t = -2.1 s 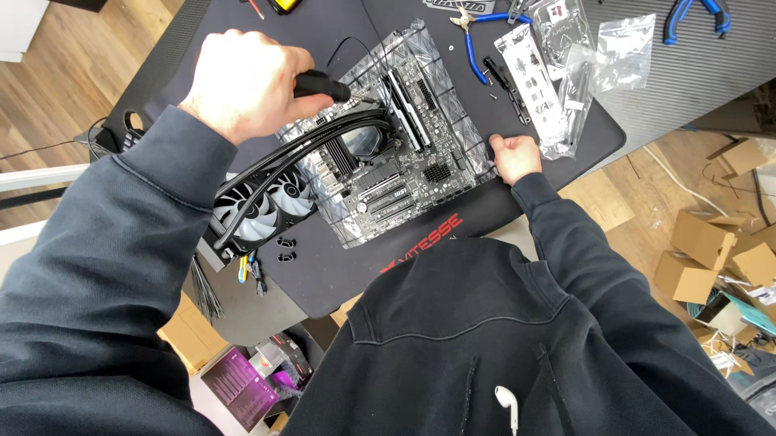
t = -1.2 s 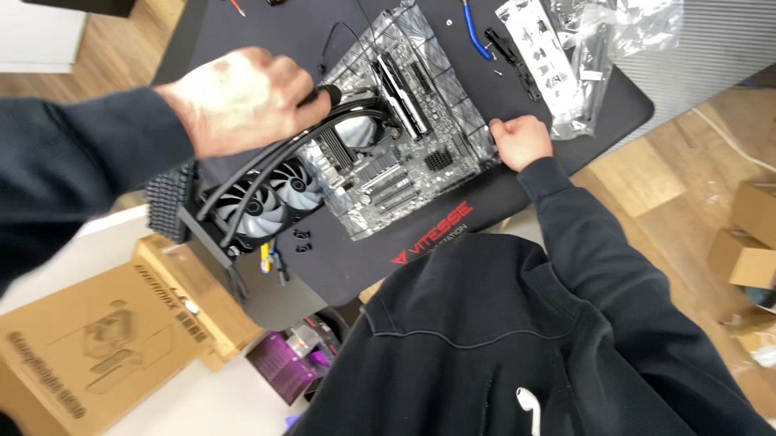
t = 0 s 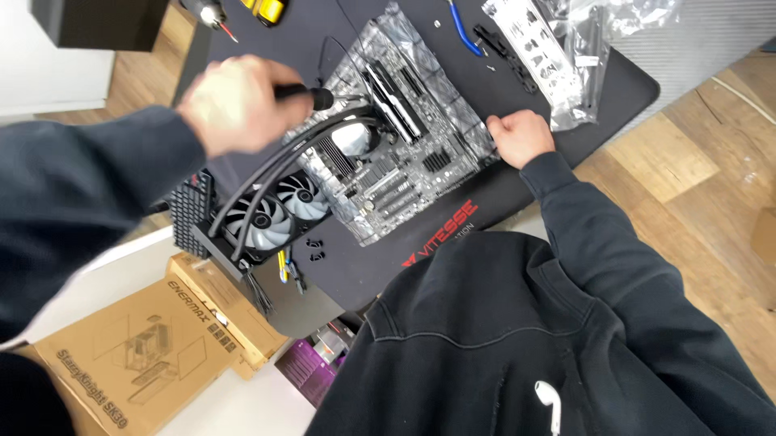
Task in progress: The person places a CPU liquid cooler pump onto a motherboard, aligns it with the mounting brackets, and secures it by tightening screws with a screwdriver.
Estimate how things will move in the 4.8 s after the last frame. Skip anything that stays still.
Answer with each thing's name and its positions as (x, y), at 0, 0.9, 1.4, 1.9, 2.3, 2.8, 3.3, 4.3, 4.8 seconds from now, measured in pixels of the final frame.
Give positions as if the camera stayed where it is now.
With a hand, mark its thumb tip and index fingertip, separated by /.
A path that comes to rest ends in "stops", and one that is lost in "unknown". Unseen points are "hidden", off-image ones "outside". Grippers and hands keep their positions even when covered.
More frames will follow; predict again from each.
black screwdriver with orange end cap: (310, 97) (320, 112) (317, 100) (319, 110) (258, 84) (333, 161) (341, 158) (338, 153) (352, 166)
left hand: (308, 111)/(296, 107) (307, 128)/(299, 100) (307, 109)/(303, 98) (312, 129)/(287, 102) (262, 130)/(242, 91) (317, 190)/(316, 160) (331, 178)/(324, 159) (331, 171)/(323, 167) (327, 186)/(334, 165)
right hand: (494, 119)/(516, 146) (491, 118)/(514, 144) (493, 118)/(515, 145) (492, 116)/(513, 143) (497, 111)/(511, 139) (501, 115)/(508, 135) (501, 113)/(505, 132) (485, 117)/(492, 137) (484, 119)/(504, 138)

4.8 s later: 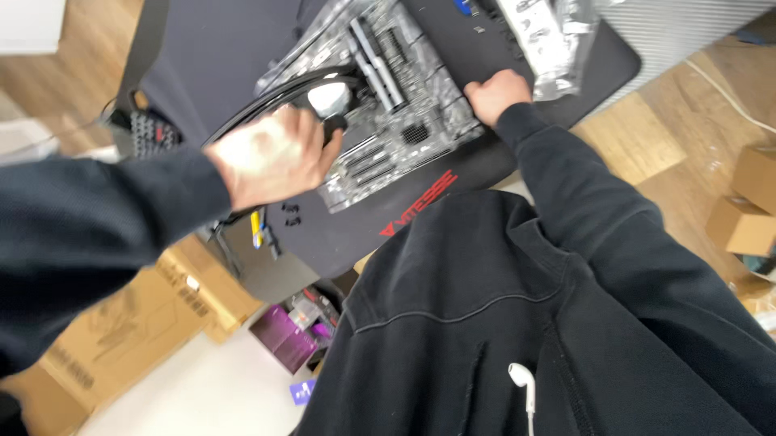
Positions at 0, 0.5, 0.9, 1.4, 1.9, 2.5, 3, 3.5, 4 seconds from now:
black screwdriver with orange end cap: (333, 125) (335, 114) (348, 116) (349, 115) (349, 116) (338, 115) (348, 110) (353, 118) (355, 118)
left hand: (306, 144)/(314, 123) (315, 134)/(323, 125) (321, 134)/(318, 124) (305, 131)/(324, 116) (320, 134)/(322, 121) (332, 129)/(313, 121) (347, 124)/(315, 116) (341, 128)/(313, 134) (344, 138)/(313, 132)

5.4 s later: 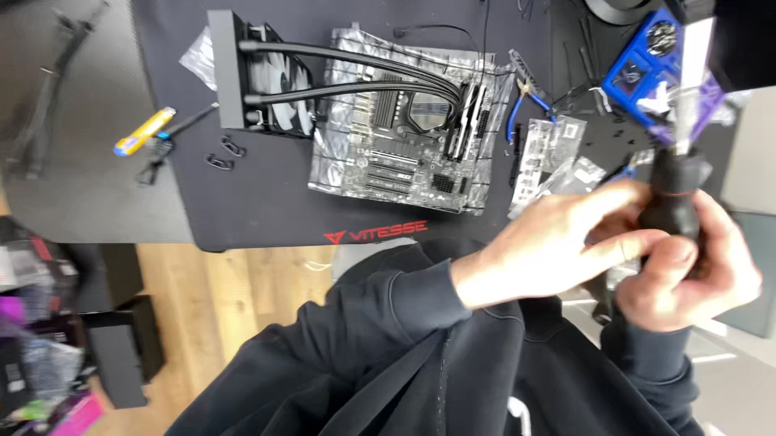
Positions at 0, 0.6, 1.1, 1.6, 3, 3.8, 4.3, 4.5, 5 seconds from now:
black screwdriver with orange end cap: (677, 176) (491, 33) (470, 53) (468, 58) (442, 70) (458, 57) (451, 66) (452, 49) (460, 60)
left hand: (639, 247)/(639, 211) (273, 206)/(277, 211) stops
right hand: (680, 234)/(684, 191) (506, 41)/outside (476, 64)/(470, 33) (475, 69)/(467, 38) (465, 76)/(468, 50) (461, 68)/(461, 40) (459, 75)/(452, 52) (457, 71)/(454, 46) (464, 74)/(454, 47)

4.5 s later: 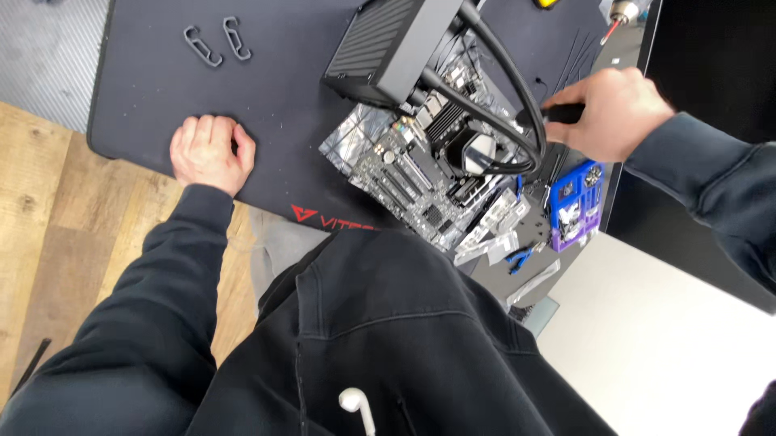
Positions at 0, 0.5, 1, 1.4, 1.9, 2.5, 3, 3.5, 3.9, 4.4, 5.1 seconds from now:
black screwdriver with orange end cap: (552, 114) (554, 129) (561, 124) (693, 176) (567, 86) (508, 3) stops
bundled black cable: outside outside outside outside outside outside outside outside outside outside (109, 173)
left hand: (234, 131)/(228, 139) (234, 129)/(228, 136) (237, 124)/(231, 130) (234, 121)/(228, 133) (235, 116)/(231, 130) (232, 114)/(225, 126) (264, 206)/(258, 195) (190, 214)/(193, 212) (41, 156)/(52, 154) outside (132, 152)/(145, 129)
right hand: (545, 136)/(546, 108) (552, 144)/(548, 111) (551, 144)/(551, 112) (672, 207)/(698, 167) (554, 107)/(571, 92) (535, 59)/(554, 36) (478, 254)/(447, 259) (395, 247)/(383, 249) (235, 155)/(238, 143) outside (145, 163)/(123, 185)

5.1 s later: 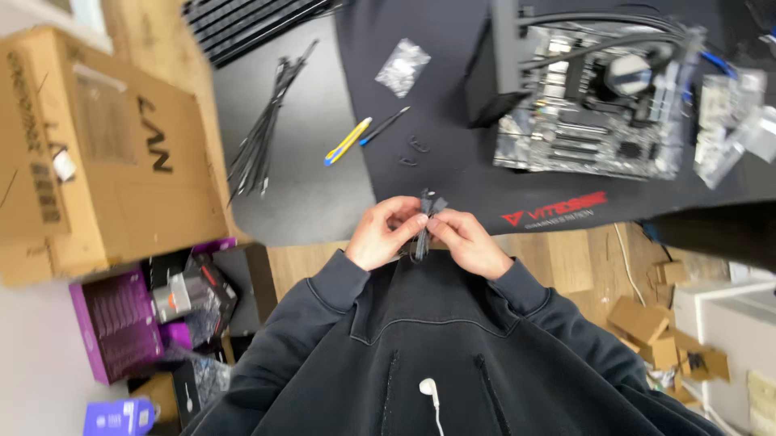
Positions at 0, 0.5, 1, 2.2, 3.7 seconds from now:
bundled black cable: (424, 223) (563, 230) hidden hidden hidden
left hand: (422, 219)/(420, 209) (553, 225)/(546, 224) (556, 226)/(556, 227) (530, 231)/(530, 228) (213, 361)/(219, 358)
right hand: (428, 222)/(425, 239) (555, 233)/(550, 248) (710, 160)/(699, 165) (678, 189)/(686, 175) (374, 287)/(370, 286)

